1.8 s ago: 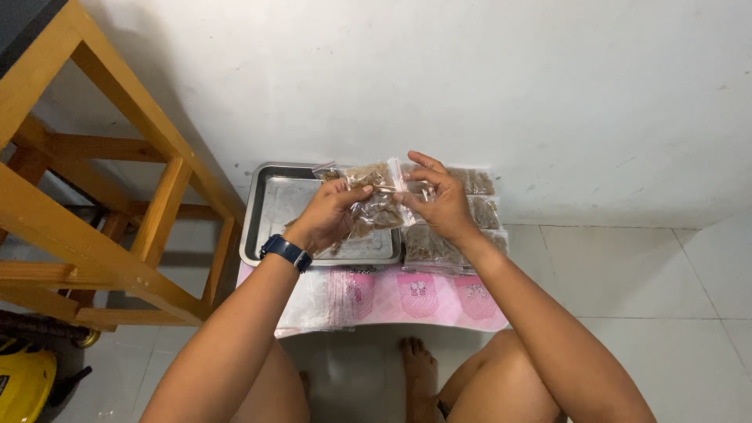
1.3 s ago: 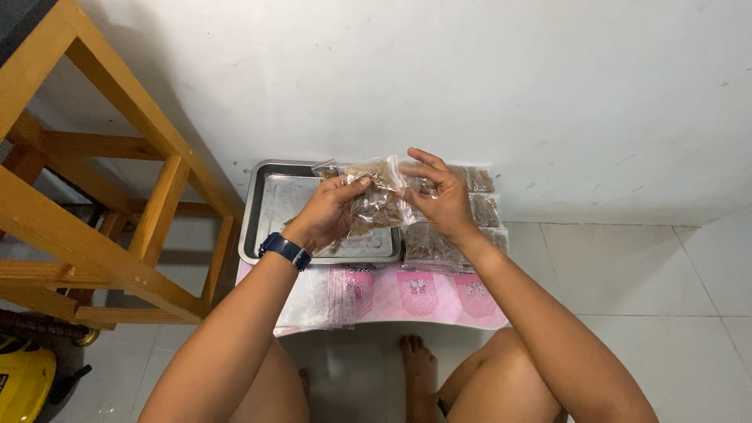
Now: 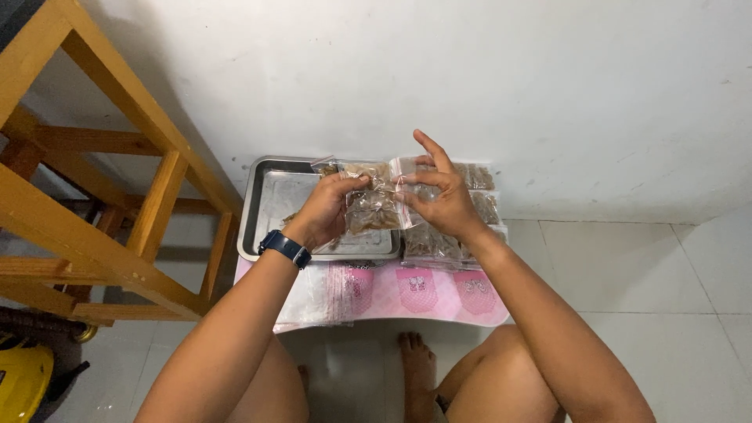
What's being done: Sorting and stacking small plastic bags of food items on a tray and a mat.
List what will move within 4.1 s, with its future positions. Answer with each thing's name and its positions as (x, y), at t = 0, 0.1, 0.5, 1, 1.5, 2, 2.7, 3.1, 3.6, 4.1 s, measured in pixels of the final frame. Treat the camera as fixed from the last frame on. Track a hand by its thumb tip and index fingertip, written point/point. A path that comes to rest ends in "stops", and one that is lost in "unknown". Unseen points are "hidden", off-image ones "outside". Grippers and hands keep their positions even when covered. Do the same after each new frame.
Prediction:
right hand: (394, 195)/(394, 180) (395, 196)/(390, 182) (391, 199)/(389, 186) (391, 199)/(399, 169) (390, 194)/(401, 173) (393, 205)/(400, 177) (404, 183)/(405, 170) (395, 195)/(398, 168) stops

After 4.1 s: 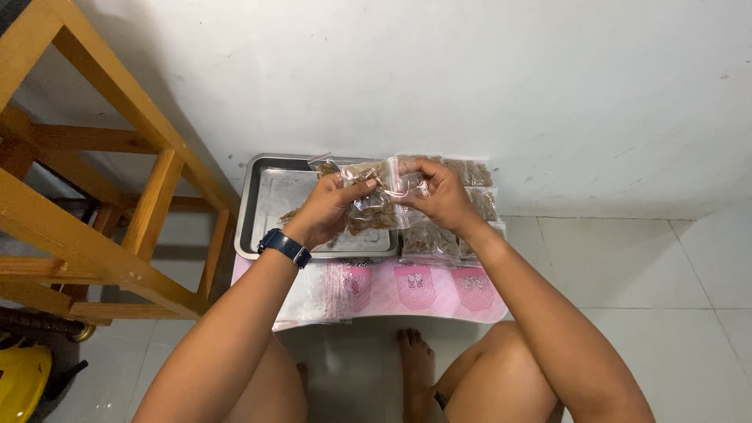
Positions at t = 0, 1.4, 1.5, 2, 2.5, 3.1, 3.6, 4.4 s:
clear zip bag filled with brown food packets: (374, 194) (387, 172) (393, 175) (391, 198) stops
left hand: (371, 185)/(371, 183) (374, 172)/(371, 163) (375, 171)/(372, 164) (383, 205)/(374, 192) (378, 185)/(374, 180) (371, 174)/(373, 168) (369, 175)/(372, 166) (348, 170)/(366, 160)
right hand: (391, 197)/(398, 167) (404, 161)/(413, 162) (408, 162)/(416, 162) (399, 178)/(404, 165) (403, 182)/(406, 169) (410, 175)/(409, 168) (418, 173)/(413, 162) (433, 178)/(420, 172)

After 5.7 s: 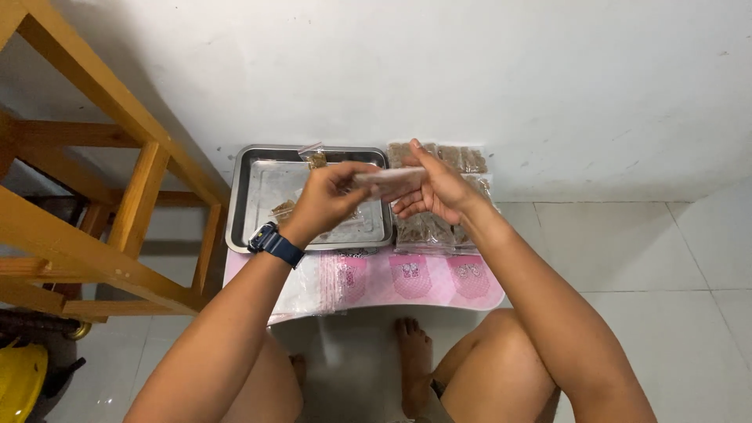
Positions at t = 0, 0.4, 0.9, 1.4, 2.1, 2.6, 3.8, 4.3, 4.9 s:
clear zip bag filled with brown food packets: (388, 181) (389, 176) (375, 154) (360, 156) (360, 163) (362, 165) (362, 160) (364, 167) (377, 185)
left hand: (371, 191)/(375, 171) (361, 191)/(383, 159) (344, 153)/(343, 152) (345, 160)/(336, 155) (350, 164)/(338, 157) (351, 164)/(340, 157) (348, 166)/(339, 152) (356, 171)/(347, 154) (370, 191)/(365, 170)
right hand: (415, 140)/(401, 163) (404, 156)/(410, 139) (394, 147)/(407, 120) (380, 145)/(384, 138) (368, 147)/(378, 142) (371, 150)/(380, 147) (374, 154)/(384, 133) (378, 163)/(390, 109) (394, 178)/(392, 150)

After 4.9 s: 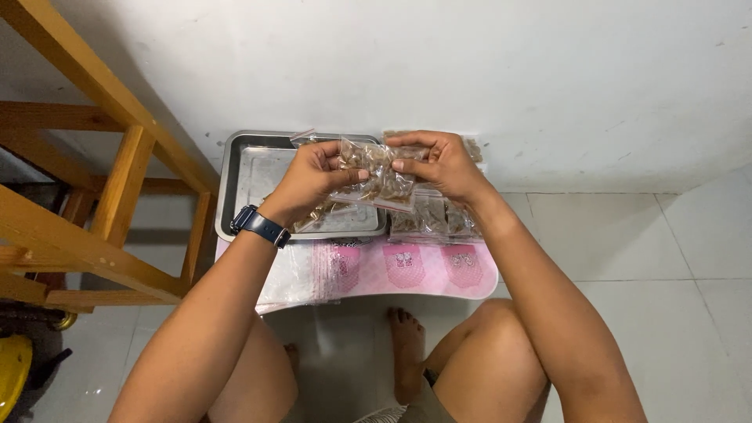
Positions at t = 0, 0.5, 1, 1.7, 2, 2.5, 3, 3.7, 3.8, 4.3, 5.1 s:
clear zip bag filled with brown food packets: (376, 173) (388, 202) (399, 177) (458, 139) (445, 142) (424, 138) (412, 136) stops
clear zip bag: hidden hidden hidden hidden hidden hidden hidden hidden (301, 268) (290, 271) (303, 233)
left hand: (368, 179)/(363, 158) (379, 203)/(380, 181) (370, 163)/(365, 140) (357, 147)/(350, 138) (355, 146)/(348, 137) (342, 143)/(335, 135) (333, 139)/(325, 131) (331, 139)/(325, 133) (331, 138)/(326, 133) (332, 141)/(327, 137) (344, 190)/(340, 169)
right hand: (393, 166)/(391, 138) (401, 193)/(401, 172) (421, 168)/(426, 150) (471, 142)/(486, 135) (452, 146)/(473, 138) (431, 137)/(445, 138) (422, 137)/(437, 143) (402, 156)/(406, 148) (383, 168)/(382, 160) (317, 280)/(298, 263) (331, 225)/(324, 223)

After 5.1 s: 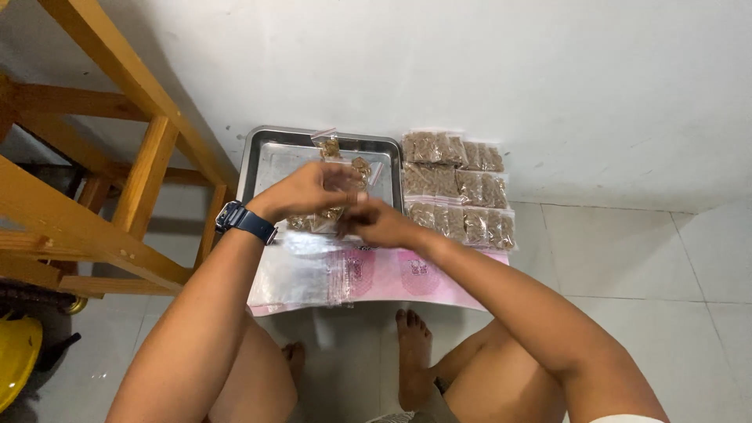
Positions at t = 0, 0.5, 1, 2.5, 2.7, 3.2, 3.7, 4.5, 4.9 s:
clear zip bag: (315, 239) (355, 207) (362, 192) (370, 159) (367, 162) (363, 163) (351, 158) (325, 139) (326, 137)
small packet of brown food: hidden hidden hidden hidden hidden hidden (352, 209) (331, 205) (330, 199)
left hand: (359, 198)/(356, 175) (355, 197)/(349, 199) (357, 198)/(347, 193) (350, 164)/(349, 159) (350, 162)/(353, 157) (362, 161)/(355, 152) (337, 164)/(330, 145) (313, 148)/(301, 130) (312, 147)/(299, 127)
right hand: (343, 231)/(336, 228) (383, 213)/(378, 184) (383, 191)/(383, 187) (390, 169)/(404, 148) (389, 172)/(385, 158) (390, 178)/(367, 155) (385, 157)/(368, 148) (318, 200)/(330, 191) (326, 171)/(333, 172)

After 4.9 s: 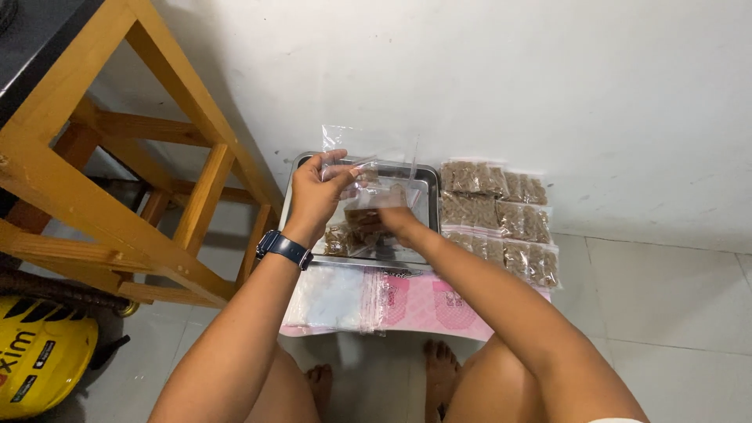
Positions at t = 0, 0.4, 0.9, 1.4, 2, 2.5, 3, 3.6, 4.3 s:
clear zip bag: (369, 166) (370, 167) (382, 183) (397, 189) (393, 197) (401, 201) (410, 203) (411, 203) (417, 209)
small packet of brown food: (365, 220) (417, 207) (462, 187) (457, 190) (433, 196) (418, 207) (413, 213) (405, 217) (403, 224)
left hand: (354, 173)/(342, 153) (358, 173)/(344, 152) (370, 178)/(359, 161) (395, 193)/(392, 177) (389, 203)/(385, 185) (406, 209)/(397, 191) (400, 201)/(396, 202) (404, 201)/(406, 203) (407, 202)/(413, 207)
right hand: (364, 193)/(370, 194) (428, 192)/(421, 192) (454, 196)/(462, 182) (450, 193)/(467, 183) (437, 199)/(447, 189) (430, 201)/(433, 192) (424, 216)/(429, 183) (422, 220)/(416, 201) (425, 236)/(418, 215)

